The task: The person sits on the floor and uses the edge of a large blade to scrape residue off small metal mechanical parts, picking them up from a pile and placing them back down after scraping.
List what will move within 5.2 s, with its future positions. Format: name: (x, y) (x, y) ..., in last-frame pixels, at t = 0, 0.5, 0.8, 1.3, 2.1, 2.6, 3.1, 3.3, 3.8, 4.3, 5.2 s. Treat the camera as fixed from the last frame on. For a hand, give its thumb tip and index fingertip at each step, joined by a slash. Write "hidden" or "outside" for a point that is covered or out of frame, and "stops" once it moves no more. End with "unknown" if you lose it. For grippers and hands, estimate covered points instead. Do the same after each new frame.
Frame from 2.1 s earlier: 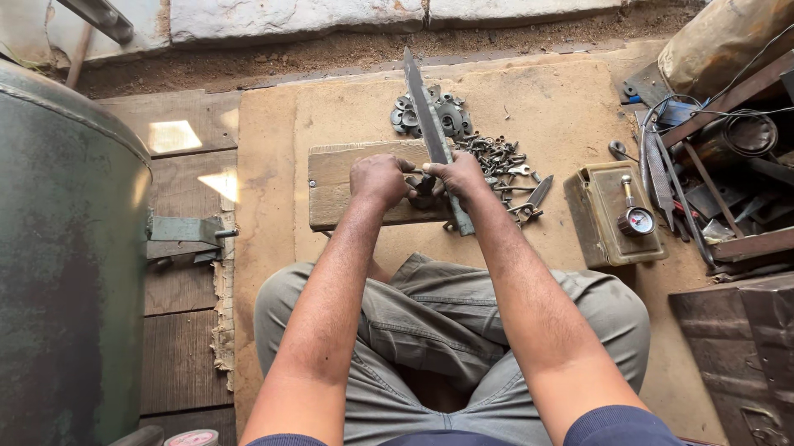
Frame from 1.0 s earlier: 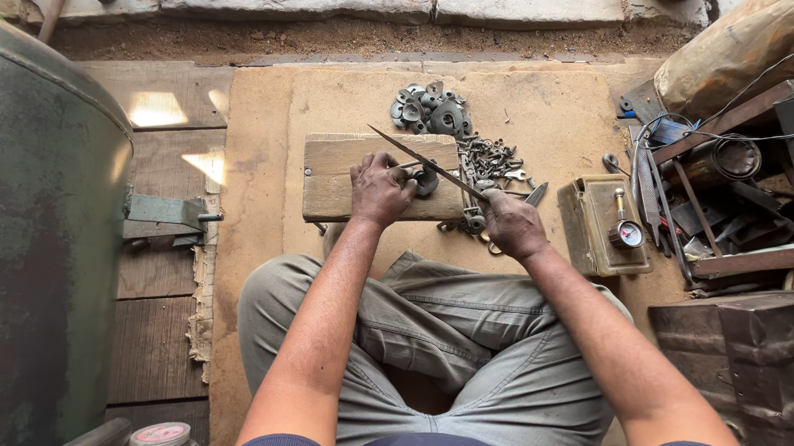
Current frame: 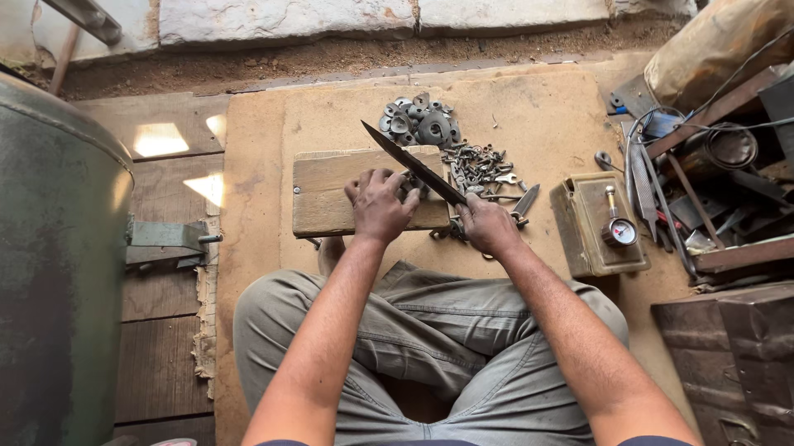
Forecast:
large pointed steel blade: (437, 183) (430, 177) (408, 167) (400, 169) (415, 155) (462, 146) (459, 165) (462, 170) (455, 179) (447, 178) (430, 180)
metal disc part with rod: (414, 186) (410, 182) (410, 180) (409, 180) (413, 178) (406, 158) (396, 165) (416, 184) (413, 191) (400, 159) (405, 180)
left hand: (417, 192)/(404, 180) (406, 193)/(398, 181) (404, 194)/(396, 181) (397, 194)/(395, 186) (397, 192)/(403, 178) (406, 190)/(385, 155) (388, 185)/(384, 188) (393, 192)/(390, 192) (400, 197)/(397, 196) (401, 182)/(398, 183) (397, 175)/(393, 183)
right hand: (459, 205)/(467, 211) (458, 194)/(463, 196) (442, 176)/(448, 181) (424, 177)/(434, 174) (434, 169)/(439, 176) (470, 186)/(468, 198) (463, 199)/(461, 205) (462, 199)/(458, 204) (450, 206)/(449, 208) (444, 201)/(440, 203) (428, 209)/(426, 210)

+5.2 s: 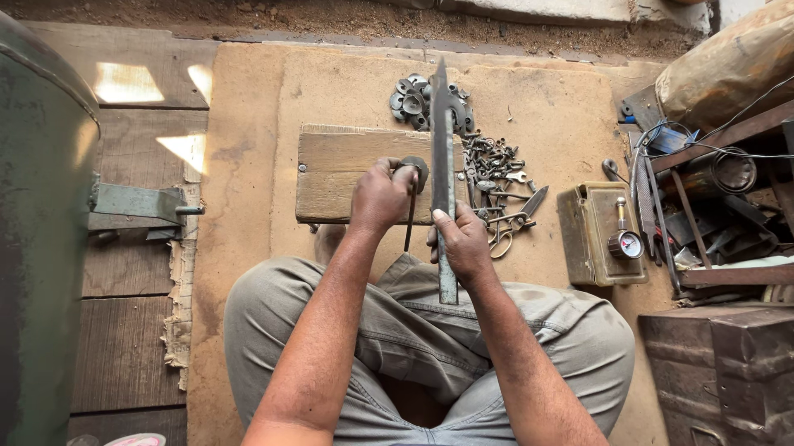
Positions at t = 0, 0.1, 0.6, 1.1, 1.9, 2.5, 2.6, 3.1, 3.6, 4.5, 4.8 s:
large pointed steel blade: (444, 181) (440, 178) (431, 182) (427, 172) (441, 170) (439, 133) (441, 129) (478, 110) (453, 139) (439, 184) (427, 191)
metal disc part with rod: (414, 175) (414, 177) (413, 174) (412, 179) (418, 177) (419, 144) (418, 147) (420, 148) (421, 168) (414, 176) (407, 179)
left hand: (407, 169)/(400, 176) (402, 171)/(398, 175) (405, 176)/(404, 173) (408, 172)/(406, 174) (407, 173)/(405, 175) (408, 159)/(411, 138) (406, 150)/(409, 133) (404, 150)/(406, 143) (410, 157)/(414, 151) (406, 170)/(407, 166) (398, 169)/(399, 167)
right hand: (437, 212)/(434, 211) (436, 211)/(431, 209) (427, 215)/(425, 219) (425, 204)/(422, 208) (437, 204)/(434, 205) (430, 193)/(428, 188) (428, 192)/(426, 192) (453, 167)/(453, 168) (437, 163)/(438, 165) (435, 211)/(440, 185) (426, 215)/(444, 173)

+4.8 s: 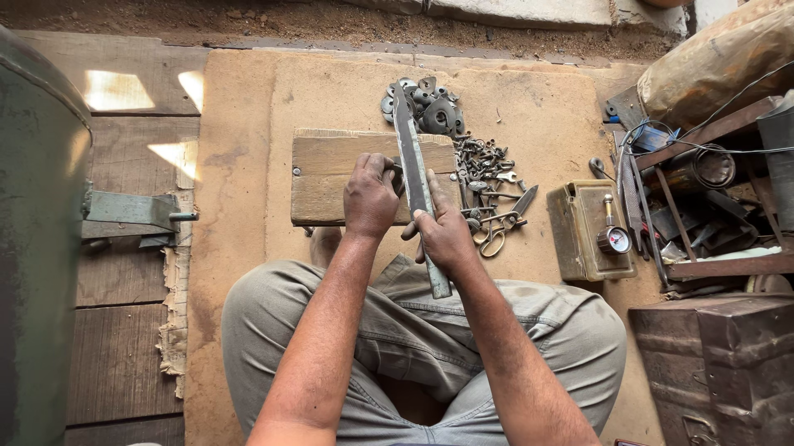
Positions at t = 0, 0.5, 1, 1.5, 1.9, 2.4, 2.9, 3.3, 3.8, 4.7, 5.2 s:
large pointed steel blade: (419, 190) (413, 188) (432, 230) (418, 211) (411, 198) (415, 198) (410, 192) (412, 190) (450, 169) (461, 171) (467, 163)
metal disc part with rod: (398, 178) (395, 179) (395, 181) (394, 186) (395, 183) (393, 182) (389, 179) (394, 176) (418, 193) (422, 217) (421, 218)
left hand: (389, 169)/(391, 167) (386, 170)/(388, 167) (385, 173)/(384, 167) (386, 173)/(386, 168) (384, 175)/(386, 170) (386, 174)/(384, 171) (382, 163)/(379, 171) (386, 166)/(382, 170) (404, 191)/(401, 198) (410, 206)/(428, 197) (409, 200)/(417, 185)
right hand: (419, 214)/(435, 172) (418, 210)/(426, 166) (438, 251)/(439, 198) (423, 225)/(420, 177) (412, 211)/(409, 179) (416, 226)/(427, 176) (409, 225)/(424, 178) (415, 228)/(411, 212) (422, 223)/(429, 217) (441, 244)/(439, 235) (440, 241)/(436, 230)

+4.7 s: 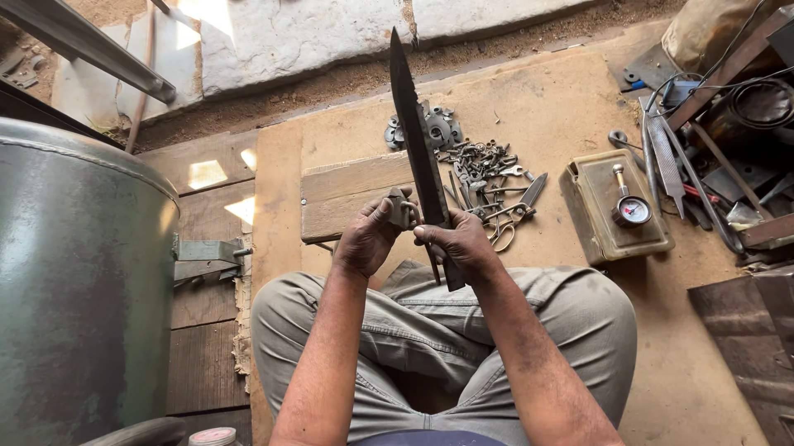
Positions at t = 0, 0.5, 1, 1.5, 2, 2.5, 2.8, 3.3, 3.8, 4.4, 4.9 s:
large pointed steel blade: (423, 164) (426, 156) (422, 156) (430, 166) (402, 189) (377, 210) (383, 211) (377, 212) (374, 210) (381, 207) (382, 209)
metal disc part with rod: (399, 211) (398, 211) (392, 212) (393, 212) (369, 211) (372, 214) (374, 217) (369, 217) (369, 217) (371, 217) (369, 211)
left hand: (383, 202)/(406, 193) (380, 198)/(394, 186) (382, 204)/(394, 197) (386, 202)/(389, 206) (358, 202)/(369, 206) (363, 206)/(373, 209) (366, 205)/(373, 210) (355, 216)/(350, 206) (375, 224)/(364, 211) (381, 228)/(361, 208) (366, 217)/(365, 211)
right hand: (418, 230)/(422, 223) (416, 227)/(418, 219) (416, 228)/(417, 220) (423, 215)/(424, 210) (398, 235)/(397, 228) (407, 231)/(411, 226) (406, 238)/(413, 238) (398, 240)/(407, 242) (398, 239)/(407, 238) (401, 236)/(410, 235) (400, 235)/(413, 235)

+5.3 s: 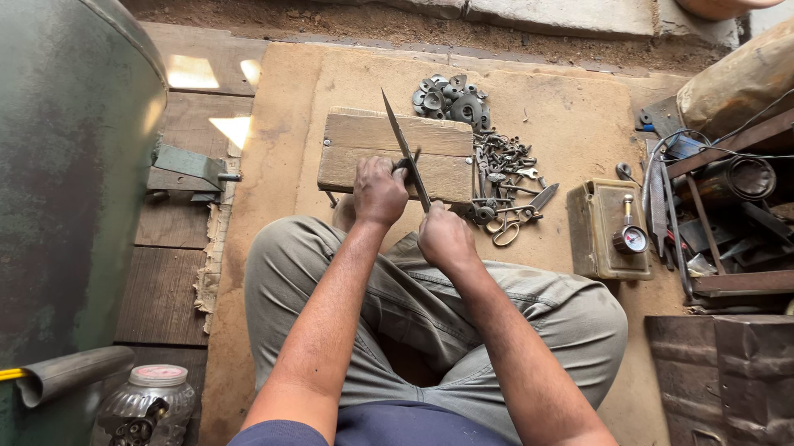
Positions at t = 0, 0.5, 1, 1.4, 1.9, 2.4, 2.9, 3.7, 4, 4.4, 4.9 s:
large pointed steel blade: (417, 178) (435, 201) (429, 196) (426, 183) (430, 183) (423, 187) (432, 192) (417, 168) (425, 186) (429, 201) (425, 186)
left hand: (401, 170)/(392, 170) (406, 167)/(405, 163) (404, 169)/(405, 162) (404, 169)/(404, 161) (426, 167)/(403, 166) (398, 169)/(400, 161) stops
right hand: (428, 216)/(436, 220) (436, 225)/(446, 235) (431, 219)/(439, 229) (435, 207)/(440, 212) (435, 207)/(442, 216) (435, 212)/(444, 215) (437, 214)/(447, 221) (419, 185)/(429, 193) (429, 206)/(440, 213) (432, 218)/(442, 187) (425, 195)/(434, 196)

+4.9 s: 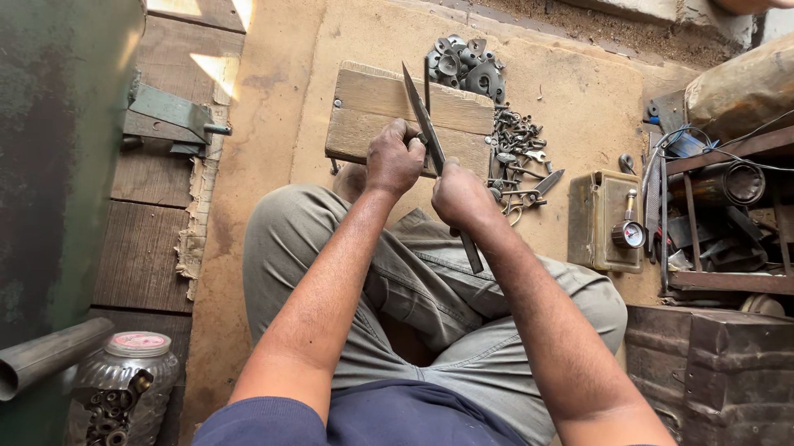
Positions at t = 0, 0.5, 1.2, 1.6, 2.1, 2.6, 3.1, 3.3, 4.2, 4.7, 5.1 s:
large pointed steel blade: (440, 166) (429, 150) (438, 166) (444, 190) (430, 155) (426, 144) (434, 172) (434, 165) (435, 173) (438, 179) (450, 184)
metal disc part with rod: (419, 140) (425, 146) (427, 150) (429, 155) (423, 152) (425, 155) (422, 151) (423, 151) stops
left hand: (414, 140)/(414, 139) (415, 139)/(411, 136) (422, 154)/(422, 146) (418, 149)/(416, 145) (418, 153)/(418, 145) (414, 147)/(416, 143) (414, 145)/(417, 143) (415, 145)/(418, 143) (417, 150)/(419, 144) (416, 162)/(414, 145) (421, 161)/(416, 161)
right hand: (440, 176)/(448, 178) (447, 176)/(447, 169) (450, 199)/(453, 190) (456, 220)/(459, 209) (438, 183)/(443, 174) (438, 179)/(443, 176) (442, 196)/(446, 193) (443, 182)/(446, 180) (445, 207)/(446, 196) (443, 198)/(450, 197) (443, 195)/(445, 201)

